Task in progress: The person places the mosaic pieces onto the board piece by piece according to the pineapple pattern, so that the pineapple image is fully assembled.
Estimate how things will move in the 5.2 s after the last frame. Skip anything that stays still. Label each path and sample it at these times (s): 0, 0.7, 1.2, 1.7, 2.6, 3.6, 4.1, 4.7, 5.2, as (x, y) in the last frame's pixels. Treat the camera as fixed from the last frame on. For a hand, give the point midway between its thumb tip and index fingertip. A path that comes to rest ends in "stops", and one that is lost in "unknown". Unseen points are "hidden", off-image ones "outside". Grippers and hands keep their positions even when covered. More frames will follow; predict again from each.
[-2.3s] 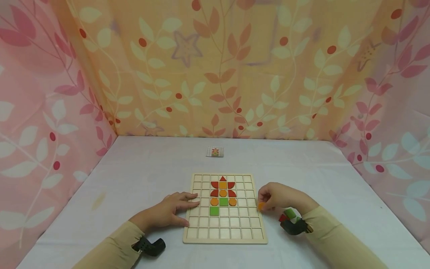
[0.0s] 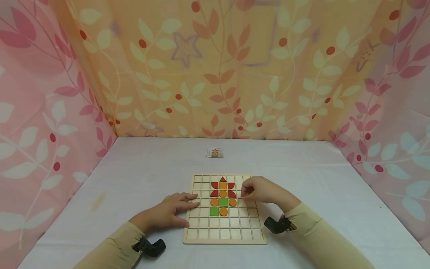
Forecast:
green square mosaic piece: (290, 213) (290, 213) (290, 213) (291, 213) (248, 196) (233, 212) stops
right hand: (243, 200) (284, 205) (290, 214) (291, 214) (250, 196) (235, 210) (234, 211) (247, 204) (270, 204)

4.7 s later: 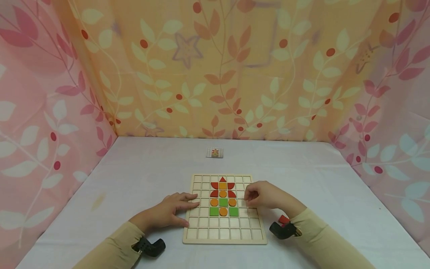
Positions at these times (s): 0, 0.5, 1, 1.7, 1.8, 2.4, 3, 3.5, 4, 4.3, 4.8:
red quarter-circle mosaic piece: (284, 220) (284, 220) (284, 220) (283, 221) (281, 221) (251, 206) (219, 217) (214, 221) stops
right hand: (247, 204) (270, 204) (285, 220) (283, 221) (282, 220) (251, 207) (219, 216) (213, 220) (215, 221) (218, 219) (245, 206)

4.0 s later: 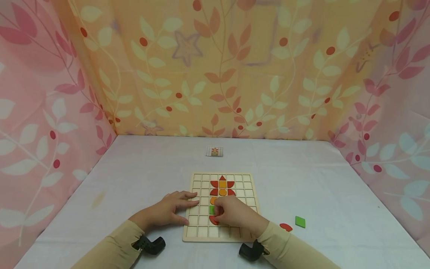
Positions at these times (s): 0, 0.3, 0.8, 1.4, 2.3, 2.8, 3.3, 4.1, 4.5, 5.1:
green square mosaic piece: (300, 222) (300, 222) (300, 222) (300, 222) (298, 220) (284, 203) (259, 200) (226, 217) (224, 220) (224, 220)
right hand: (215, 220) (218, 218) (244, 204) (287, 209) (301, 225) (284, 209) (260, 202) (227, 216) (224, 220) (226, 219)

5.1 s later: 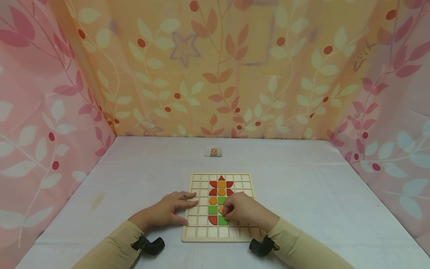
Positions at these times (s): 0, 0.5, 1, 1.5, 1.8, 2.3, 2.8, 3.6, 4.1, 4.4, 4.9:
red quarter-circle mosaic piece: (285, 227) (285, 227) (285, 227) (284, 225) (283, 223) (261, 211) (235, 216) (233, 218) stops
right hand: (225, 219) (252, 210) (279, 219) (286, 231) (284, 229) (261, 216) (236, 218) (234, 218) (234, 216) (233, 220) (232, 220)

